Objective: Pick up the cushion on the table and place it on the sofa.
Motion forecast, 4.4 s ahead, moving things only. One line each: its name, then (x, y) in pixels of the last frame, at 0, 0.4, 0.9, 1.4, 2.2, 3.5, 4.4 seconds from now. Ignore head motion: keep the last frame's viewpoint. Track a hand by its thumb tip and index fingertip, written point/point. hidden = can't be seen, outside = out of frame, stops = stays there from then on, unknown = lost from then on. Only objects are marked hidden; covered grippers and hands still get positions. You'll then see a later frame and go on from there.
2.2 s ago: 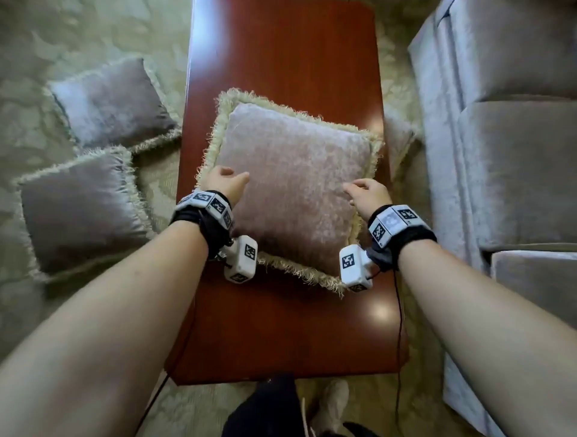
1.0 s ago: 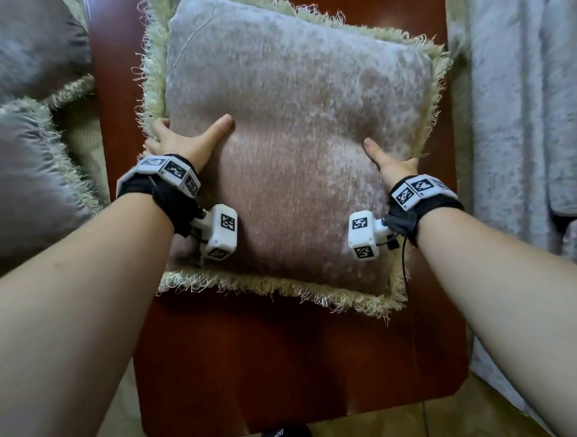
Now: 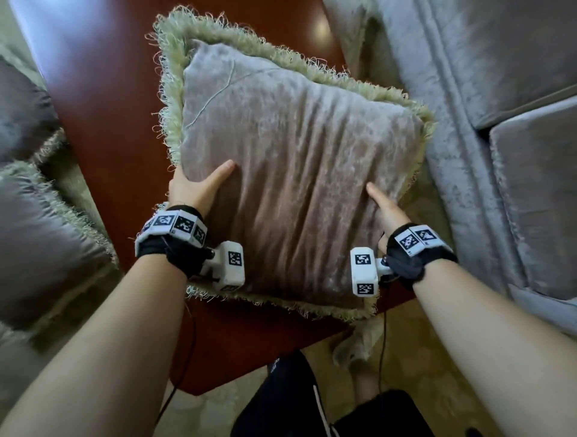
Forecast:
fringed velvet cushion with loose thread: (293, 176) (415, 131) hidden hidden hidden outside outside
left hand: (229, 161)/(194, 162) (370, 104)/(262, 83) unknown
right hand: (362, 176)/(365, 194) (535, 182)/(482, 184) unknown

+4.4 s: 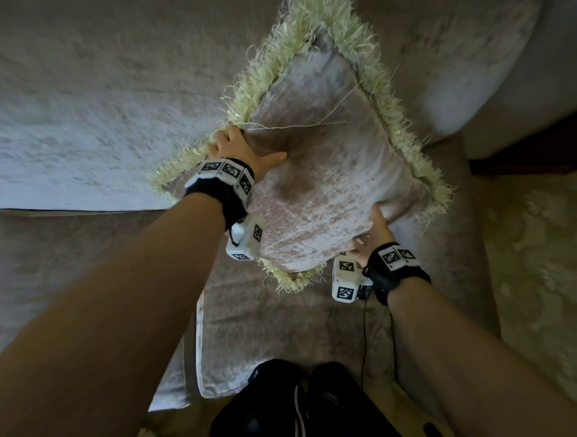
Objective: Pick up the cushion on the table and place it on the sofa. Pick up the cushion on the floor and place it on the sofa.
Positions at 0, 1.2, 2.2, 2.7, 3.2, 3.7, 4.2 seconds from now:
fringed velvet cushion with loose thread: (316, 167) (290, 160) stops

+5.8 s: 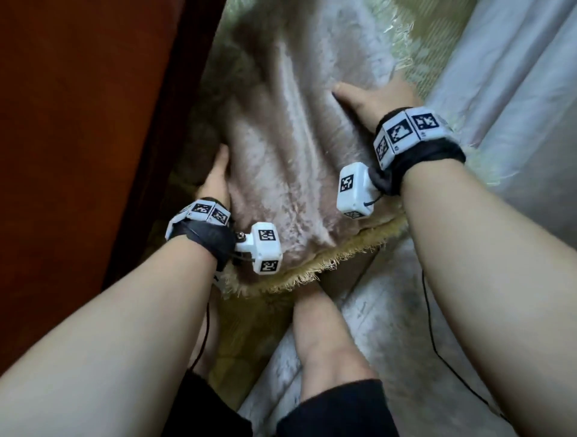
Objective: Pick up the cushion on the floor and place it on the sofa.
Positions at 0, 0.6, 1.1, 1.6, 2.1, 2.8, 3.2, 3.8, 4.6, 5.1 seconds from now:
fringed velvet cushion: (302, 144) (536, 114) hidden hidden hidden hidden hidden outside outside outside

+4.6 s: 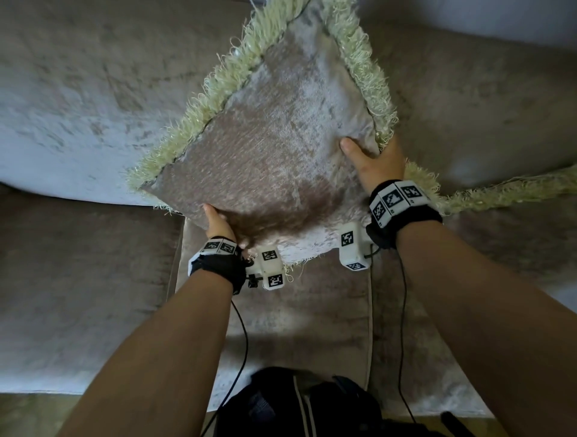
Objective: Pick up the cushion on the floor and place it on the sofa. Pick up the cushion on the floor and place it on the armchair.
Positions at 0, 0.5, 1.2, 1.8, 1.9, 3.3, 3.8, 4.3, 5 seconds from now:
fringed velvet cushion: (284, 149) (313, 203) (313, 203) (313, 203) (313, 203) hidden hidden hidden hidden
left hand: (202, 197)/(219, 224) (234, 199)/(217, 211) (356, 326)/(270, 265) unknown
right hand: (338, 130)/(382, 133) (360, 186)/(399, 162) (569, 314)/(511, 281) unknown

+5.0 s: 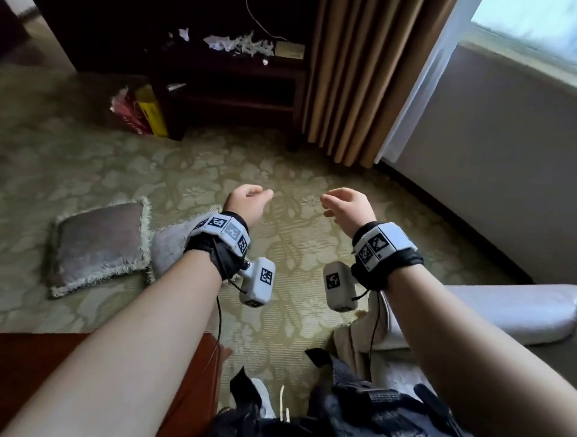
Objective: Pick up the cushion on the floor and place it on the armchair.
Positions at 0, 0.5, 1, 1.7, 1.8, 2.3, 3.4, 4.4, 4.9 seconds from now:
fringed velvet cushion: (180, 245) (180, 245) (180, 245) (180, 245) (180, 245) (180, 245) (189, 254) (180, 238) (108, 216)
left hand: (270, 190)/(265, 190) (188, 150)/(183, 156) (94, 183)/(99, 195) (139, 232)/(146, 242) (149, 237)/(155, 248) (180, 265)/(187, 281) (191, 274)/(198, 296) (170, 261)/(189, 272) (92, 251)/(109, 276)
right hand: (322, 196)/(321, 198) (229, 130)/(228, 133) (135, 144)/(135, 148) (148, 183)/(147, 182) (154, 189)/(154, 188) (176, 222)/(178, 214) (179, 234)/(183, 225) (185, 213)/(191, 211) (124, 180)/(130, 181)

